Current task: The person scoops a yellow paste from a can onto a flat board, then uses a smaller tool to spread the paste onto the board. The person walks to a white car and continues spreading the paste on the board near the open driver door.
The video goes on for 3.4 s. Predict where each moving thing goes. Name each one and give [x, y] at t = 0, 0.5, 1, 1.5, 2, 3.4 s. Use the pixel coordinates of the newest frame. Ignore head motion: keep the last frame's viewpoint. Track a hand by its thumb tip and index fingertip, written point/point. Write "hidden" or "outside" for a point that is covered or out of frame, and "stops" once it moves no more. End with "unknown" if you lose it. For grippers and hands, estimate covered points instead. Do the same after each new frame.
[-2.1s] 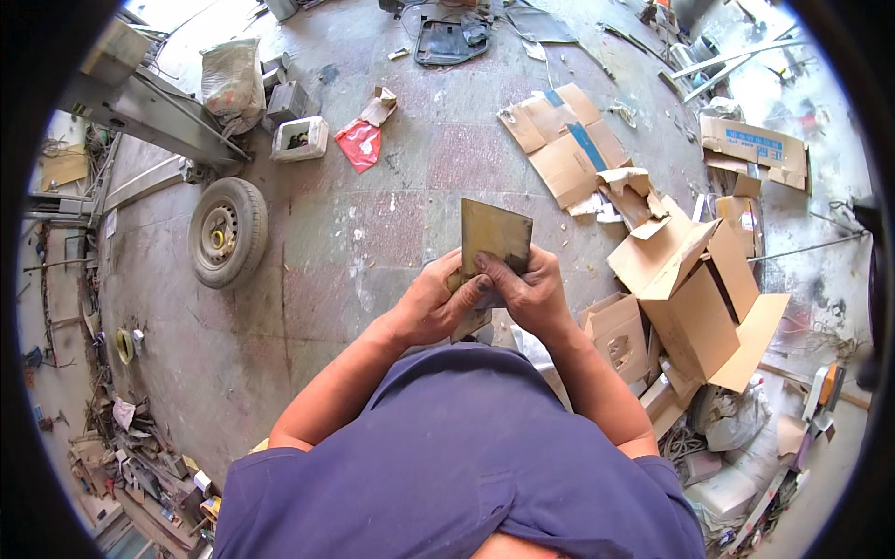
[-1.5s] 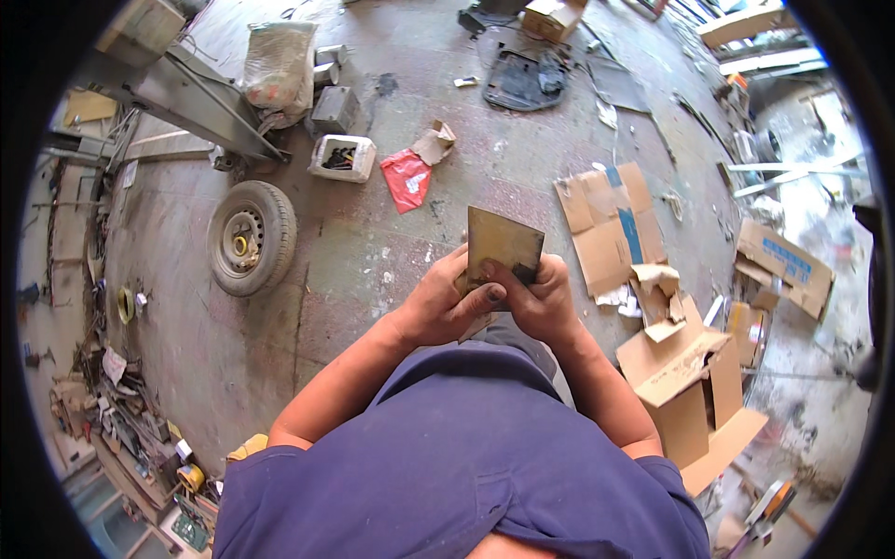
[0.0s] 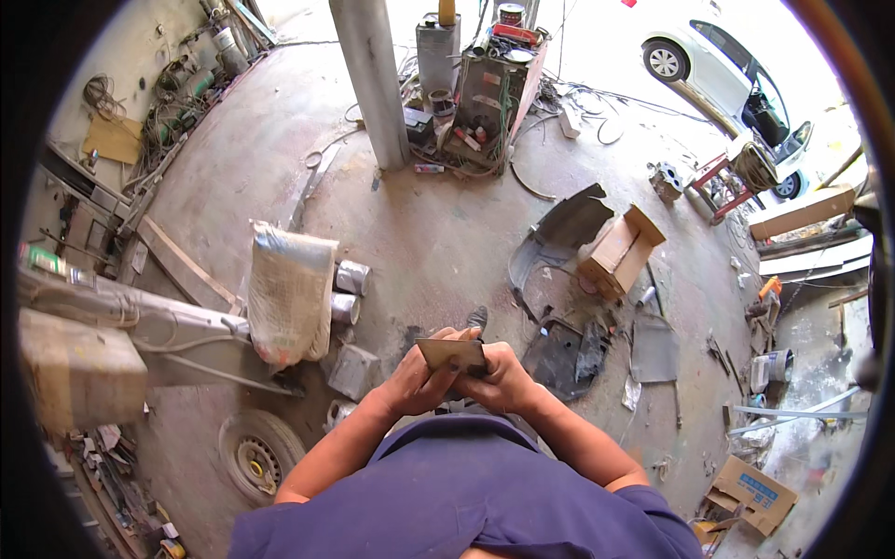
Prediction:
larger rust-stained flat mixing board: hidden hidden hidden [554, 48] [573, 41] [645, 114]
smaller flat putty spreader: [452, 355] [494, 134] [545, 63] [564, 44] [589, 47] [645, 111]
left hand: [463, 364]/[474, 330] [498, 132]/[497, 134] [538, 59]/[544, 71] [557, 35]/[565, 46] [550, 31]/[562, 38] [512, 21]/[499, 5]
right hand: [452, 378]/[451, 377] [489, 149]/[486, 147] [535, 64]/[534, 66] [557, 47]/[556, 48] [591, 47]/[586, 51] [645, 108]/[645, 115]

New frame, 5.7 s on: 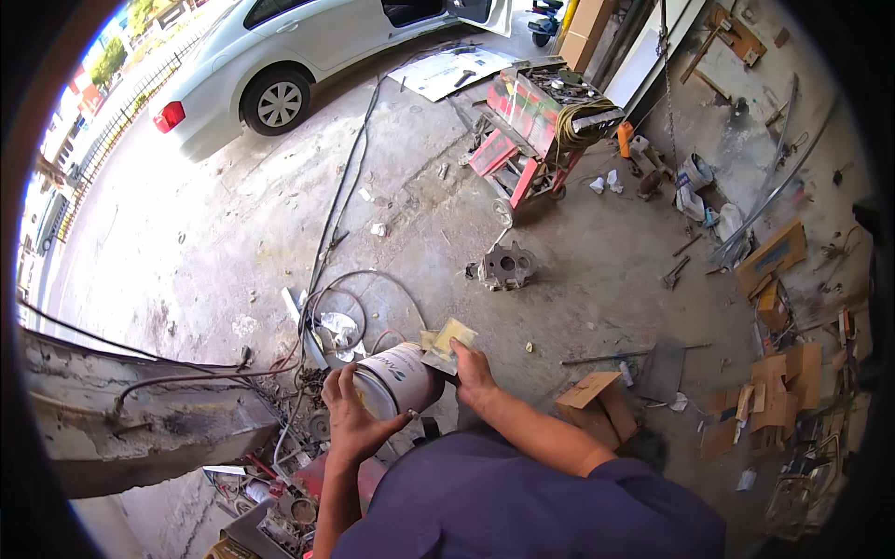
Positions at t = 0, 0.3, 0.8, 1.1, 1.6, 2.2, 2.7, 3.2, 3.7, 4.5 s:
white can of yellow filler paste: [399, 382] [447, 327] [477, 243] [456, 174] [411, 117] [409, 90] [439, 30] [433, 14] stops
round metal can lid: [368, 395] [446, 298] [471, 160] [412, 97] [379, 43] outside [372, 10] [395, 5] hidden hidden
larger rust-stained flat mixing board: [436, 355] [460, 312] hidden hidden hidden hidden hidden hidden hidden [463, 43]
smaller flat putty spreader: [454, 338] [478, 299] [499, 246] [488, 195] [440, 140] [426, 91] hidden hidden hidden [472, 43]
left hand: [405, 420]/[352, 368] [450, 364]/[400, 311] [481, 268]/[443, 230] [461, 189]/[429, 176] [407, 116]/[390, 119] [393, 55]/[386, 52] [362, 40]/[356, 38] [381, 30]/[376, 30] outside/[417, 12] [422, 6]/[429, 14]
right hand: [451, 340]/[439, 342] [479, 297]/[467, 303] [499, 241]/[491, 250] [487, 189]/[480, 201] [435, 135]/[434, 149] [426, 86]/[423, 96] [459, 38]/[448, 41] [447, 23]/[438, 23] [444, 23]/[433, 24] [471, 41]/[467, 44]

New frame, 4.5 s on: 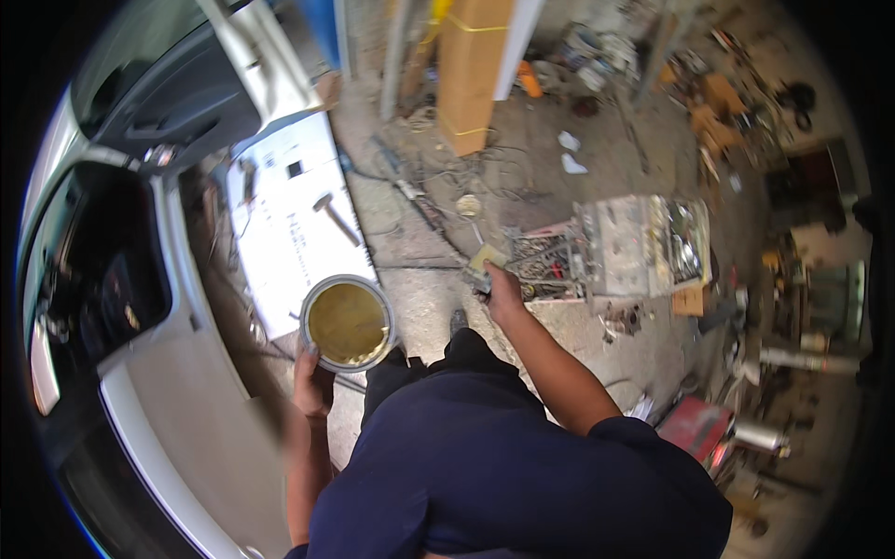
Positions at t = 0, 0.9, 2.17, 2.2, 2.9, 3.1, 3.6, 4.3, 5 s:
white can of yellow filler paste: [348, 323] [666, 260] [708, 264] stops
larger rust-stained flat mixing board: [475, 277] [630, 368] [703, 265] [701, 260] [709, 232] [705, 231] [700, 235] stops
smaller flat putty spreader: [488, 260] [643, 368] [699, 309] [703, 310] hidden hidden hidden hidden hidden
left hand: [312, 345]/[326, 319] [670, 239]/[656, 234] [705, 269]/[698, 266] [702, 264]/[695, 255] [705, 283]/[711, 237] [706, 282]/[705, 238] [704, 288]/[699, 244] stops
right hand: [482, 260]/[477, 267] [641, 366]/[635, 364] [700, 314]/[696, 304] [702, 315]/[700, 306] [706, 259]/[704, 259] [694, 253]/[691, 254] [676, 261]/[670, 244] [681, 267]/[673, 245] [681, 270]/[672, 248]

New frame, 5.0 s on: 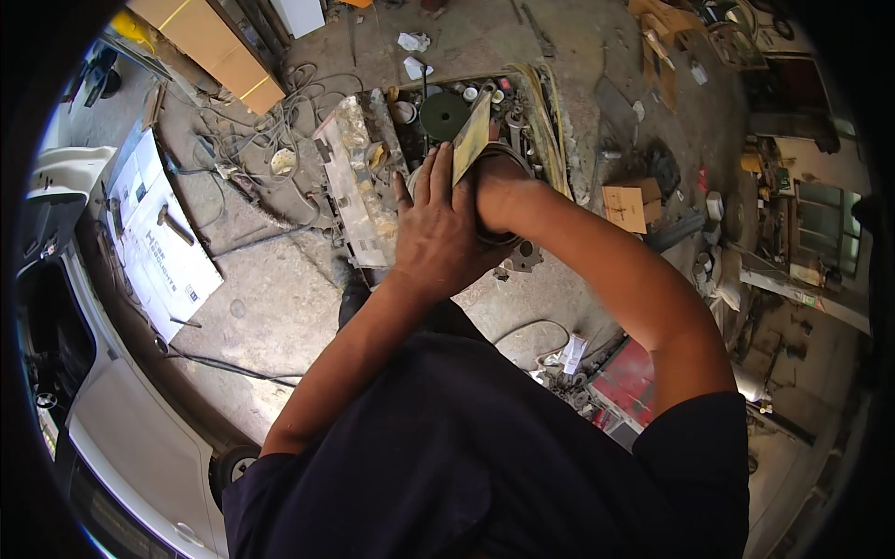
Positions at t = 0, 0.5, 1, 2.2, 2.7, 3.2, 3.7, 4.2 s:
larger rust-stained flat mixing board: [471, 138] [470, 140] [470, 136] [472, 253] [398, 301] [365, 318] [359, 338] [327, 324]
smaller flat putty spreader: hidden hidden hidden [598, 182] [496, 278] [453, 318] [423, 347] [504, 257]
left hand: [504, 246]/[463, 158] [503, 248]/[464, 157] [504, 245]/[468, 151] [445, 293]/[425, 221] [365, 311]/[365, 287] [326, 344]/[310, 295] [326, 353]/[347, 296] [273, 361]/[287, 285]
right hand: [460, 207]/[444, 167] [451, 210]/[432, 174] [441, 196]/[427, 166] [597, 199]/[600, 162] [505, 302]/[497, 261] [468, 333]/[444, 306] [468, 354]/[435, 354] [532, 272]/[520, 257]

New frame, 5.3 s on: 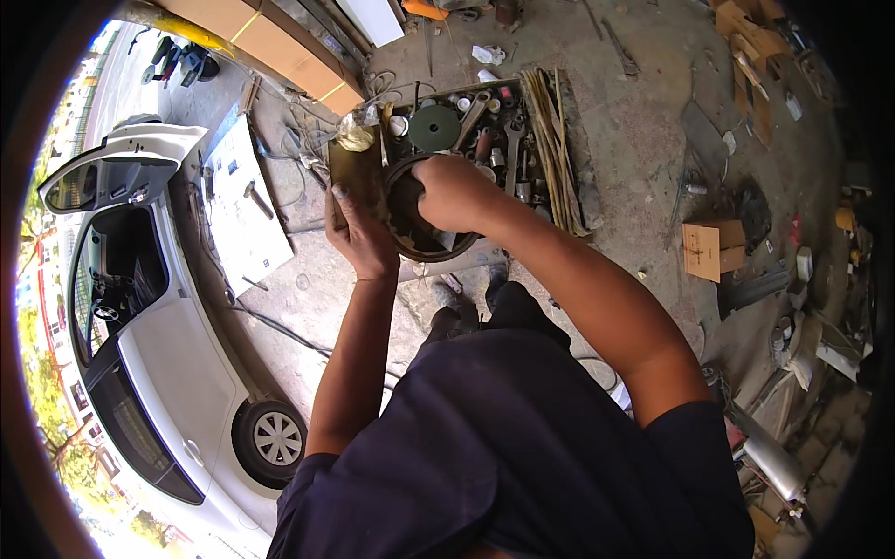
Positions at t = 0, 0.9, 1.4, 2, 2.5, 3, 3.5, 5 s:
white can of yellow filler paste: [427, 212] [438, 199] [436, 198] [430, 199] [429, 203] [438, 208] [427, 209] [404, 217]
larger rust-stained flat mixing board: [357, 165] [348, 176] [345, 177] [350, 177] [349, 174] [346, 176] [350, 178] [351, 205]
smaller flat putty spreader: hidden hidden hidden hidden hidden [407, 228] [415, 228] [467, 189]
left hand: [333, 187]/[352, 168] [317, 198]/[334, 176] [317, 202]/[334, 182] [320, 200]/[343, 181] [319, 200]/[343, 176] [315, 200]/[336, 173] [317, 202]/[341, 177] [315, 219]/[336, 191]
right hand: [424, 198]/[425, 189] [407, 223]/[397, 219] [422, 229]/[415, 228] [441, 212]/[433, 215] [433, 211]/[415, 211] [434, 202]/[408, 218] [451, 204]/[438, 209] [475, 178]/[464, 150]

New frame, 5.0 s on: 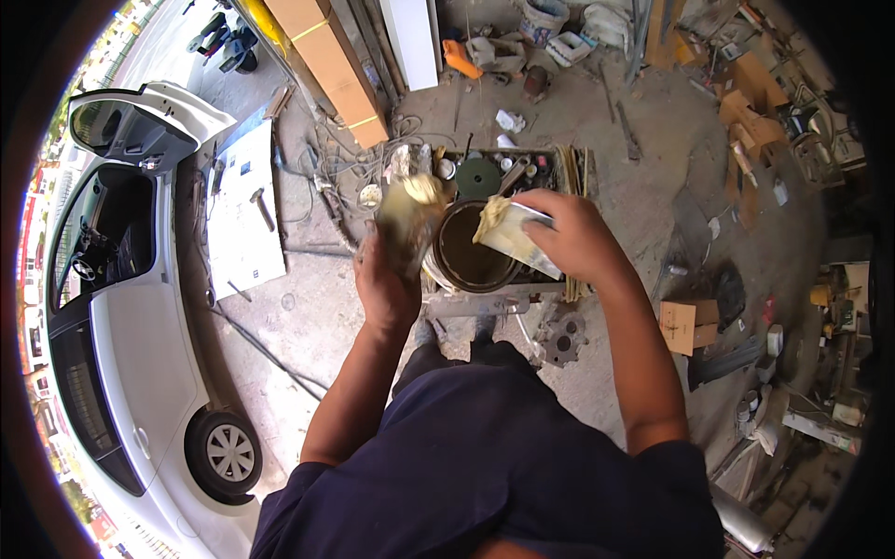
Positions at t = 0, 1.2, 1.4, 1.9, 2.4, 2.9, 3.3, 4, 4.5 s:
larger rust-stained flat mixing board: [408, 225] [389, 204] [410, 179] [460, 190] [464, 187] [462, 186] [464, 187] [461, 187] [454, 188]
smaller flat putty spreader: [517, 235] [540, 249] [507, 247] hidden hidden hidden hidden hidden hidden
left hand: [373, 229]/[395, 209] [345, 203]/[381, 179] [376, 188]/[406, 166] [431, 199]/[450, 179] [455, 204]/[455, 176] [457, 204]/[455, 173] [451, 207]/[452, 179] [448, 209]/[445, 184] [437, 209]/[442, 182]
right hand: [527, 226]/[520, 201] [555, 264]/[559, 241] [522, 263]/[516, 243] [467, 261]/[469, 256] [454, 257]/[446, 233] [455, 214]/[448, 192] [453, 211]/[447, 196] [449, 225]/[434, 220] [471, 233]/[463, 232]

